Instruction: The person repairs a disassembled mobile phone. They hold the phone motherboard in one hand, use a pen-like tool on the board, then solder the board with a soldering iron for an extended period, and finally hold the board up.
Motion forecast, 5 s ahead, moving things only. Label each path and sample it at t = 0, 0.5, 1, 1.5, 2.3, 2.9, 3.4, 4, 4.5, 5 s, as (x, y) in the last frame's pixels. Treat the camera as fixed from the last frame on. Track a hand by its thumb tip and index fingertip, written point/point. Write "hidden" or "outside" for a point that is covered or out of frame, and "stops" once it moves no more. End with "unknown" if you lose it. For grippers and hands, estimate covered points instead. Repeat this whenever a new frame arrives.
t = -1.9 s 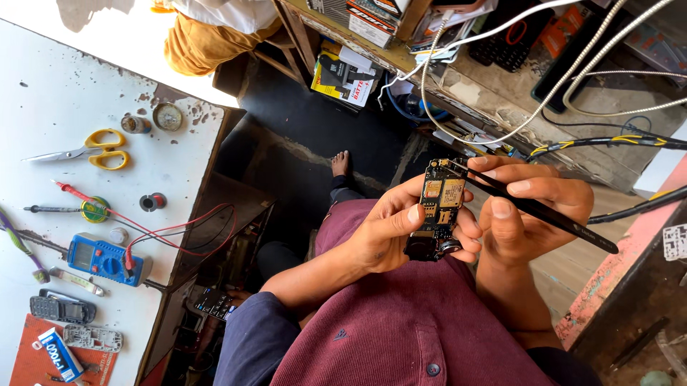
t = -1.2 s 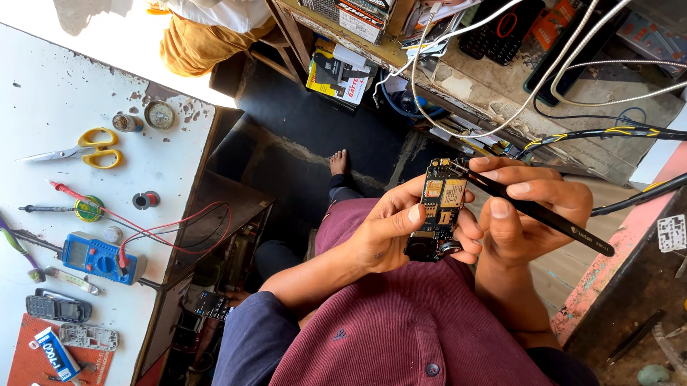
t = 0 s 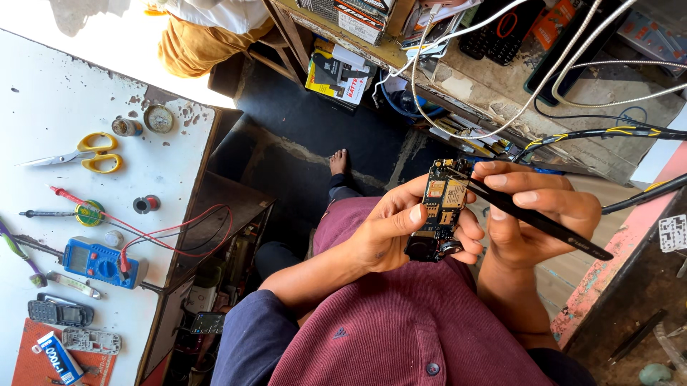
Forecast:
phone motherboard: (439, 209) (440, 210) (441, 211) (431, 207) (294, 183) (405, 193) (444, 212) (512, 215) (525, 236) (528, 241)
black tweezers: (530, 216) (527, 219) (529, 219) (572, 179) (118, 163) hidden hidden (171, 173) stops
green and black soldering iron: hidden hidden hidden hidden hidden hidden hidden (662, 248) (634, 301) (638, 309)
left hand: (418, 207)/(464, 199) (418, 207)/(464, 199) (419, 207)/(465, 200) (409, 205)/(451, 197) (264, 195)/(309, 162) (382, 177)/(425, 176) (427, 198)/(467, 194) (496, 203)/(537, 202) (507, 223)/(544, 228) (510, 234)/(546, 238)
right hand: (501, 206)/(535, 191) (496, 204)/(527, 196) (495, 206)/(529, 196) (543, 167)/(576, 146) (164, 168)/(144, 161) outside outside outside/(667, 246) (644, 316)/(647, 282) (642, 326)/(644, 292)

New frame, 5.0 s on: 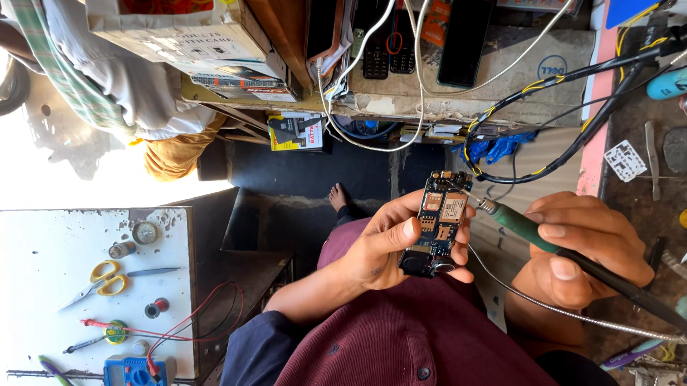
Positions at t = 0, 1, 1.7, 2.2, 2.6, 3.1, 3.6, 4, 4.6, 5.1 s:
right hand: (563, 265)/(562, 231) (559, 261)/(558, 228) (562, 264)/(563, 230) (564, 263)/(560, 229) (563, 262)/(562, 229) (563, 260)/(565, 230) (564, 261)/(565, 231) (566, 262)/(569, 231) (568, 263)/(569, 233) (569, 266)/(575, 236)

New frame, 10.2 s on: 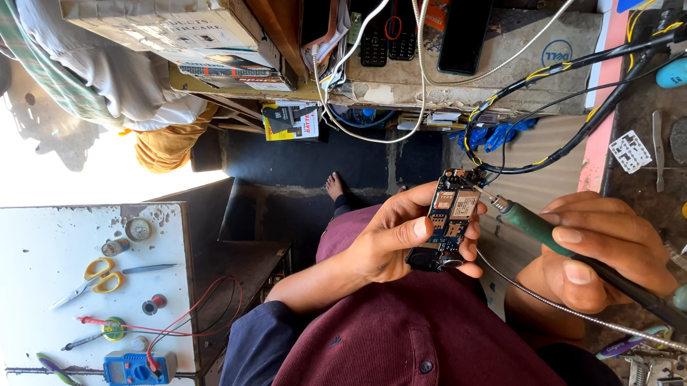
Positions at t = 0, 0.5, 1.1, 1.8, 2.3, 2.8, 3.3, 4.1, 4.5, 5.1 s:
green and black soldering iron: (571, 254) (571, 254) (572, 254) (577, 263) (554, 294) (546, 286) stops
right hand: (580, 263)/(582, 236) (582, 264)/(577, 236) (582, 260)/(576, 234) (584, 268)/(579, 238) (559, 298)/(567, 273) (547, 287)/(549, 261) (549, 287)/(550, 260) stops

